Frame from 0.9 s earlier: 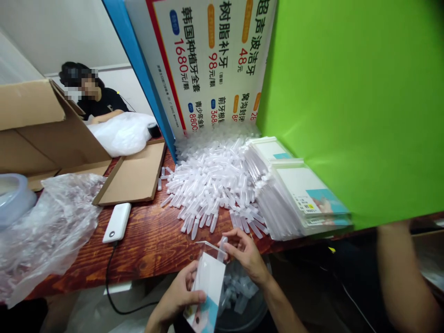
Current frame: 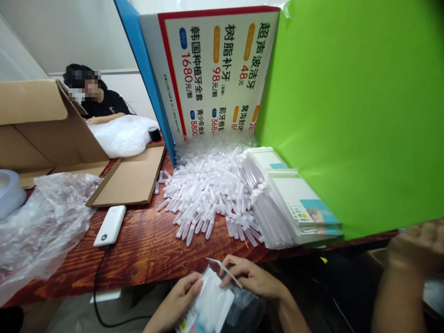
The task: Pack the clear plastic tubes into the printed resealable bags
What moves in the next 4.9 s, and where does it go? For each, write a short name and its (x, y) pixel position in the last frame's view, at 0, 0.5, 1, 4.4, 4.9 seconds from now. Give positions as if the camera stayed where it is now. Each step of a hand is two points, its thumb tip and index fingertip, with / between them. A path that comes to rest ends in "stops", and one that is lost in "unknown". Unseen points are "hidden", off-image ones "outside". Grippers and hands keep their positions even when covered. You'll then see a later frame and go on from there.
printed resealable bag: (302, 201) (302, 201) (302, 201) hidden (211, 256)
left hand: (203, 281)/(210, 289) (208, 282)/(214, 286) (202, 294)/(210, 276) unknown
right hand: (228, 282)/(219, 287) (226, 292)/(212, 296) (218, 290)/(206, 290) (246, 221)/(239, 215) (230, 238)/(219, 240)

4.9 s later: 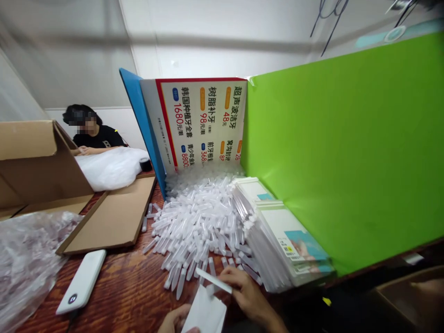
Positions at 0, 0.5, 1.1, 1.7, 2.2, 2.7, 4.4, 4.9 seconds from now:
printed resealable bag: (205, 314) outside outside outside outside outside outside hidden
right hand: (225, 286)/(213, 289) (206, 306)/(206, 317) (213, 308)/(205, 307) outside outside (213, 319)/(210, 317) outside (333, 293)/(326, 286)

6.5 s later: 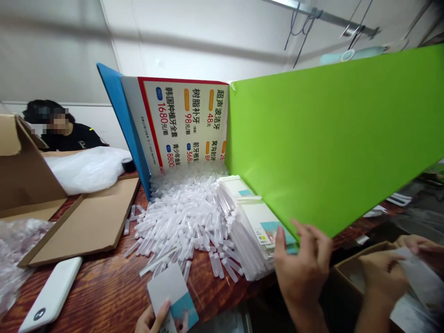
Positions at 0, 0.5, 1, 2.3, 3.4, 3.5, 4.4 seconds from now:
clear plastic tube: (217, 266) (215, 264) (211, 260) outside hidden hidden hidden
right hand: (279, 227)/(289, 217) (216, 265)/(215, 261) (213, 267)/(203, 255) (192, 317)/(191, 318) outside outside (199, 294)/(182, 314)

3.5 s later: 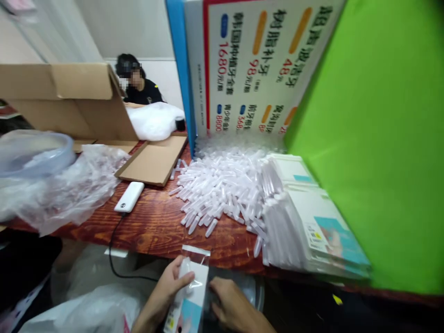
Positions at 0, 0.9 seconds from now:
printed resealable bag: (187, 296) (186, 276)
left hand: (196, 272)/(195, 261) (198, 246)/(195, 248)
right hand: (213, 304)/(207, 293) (220, 247)/(202, 251)

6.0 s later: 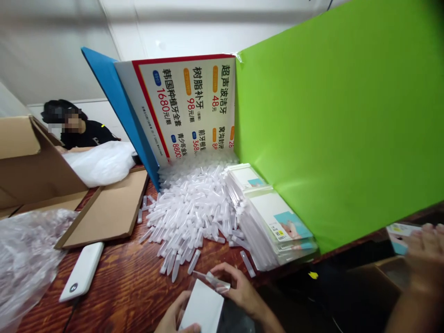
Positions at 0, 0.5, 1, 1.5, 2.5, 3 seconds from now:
printed resealable bag: (202, 312) (205, 327) (217, 325) (206, 309) outside outside
left hand: (198, 326)/(202, 299) outside/(205, 313) unknown
right hand: (215, 286)/(212, 273) (219, 293)/(217, 291) (207, 321)/(212, 314) (241, 272)/(235, 260) outside/(224, 328) (221, 318)/(215, 319)

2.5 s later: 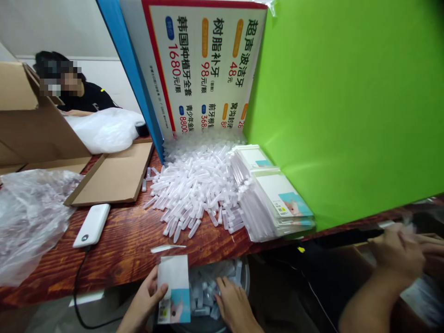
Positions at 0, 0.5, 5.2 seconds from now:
printed resealable bag: (173, 290) (197, 295) hidden
printed resealable bag: (283, 196) (283, 196) (199, 281)
left hand: (168, 280)/(168, 263) (193, 296)/(202, 282) unknown
right hand: (223, 295)/(216, 281) (218, 271)/(213, 272) (196, 276)/(197, 272)

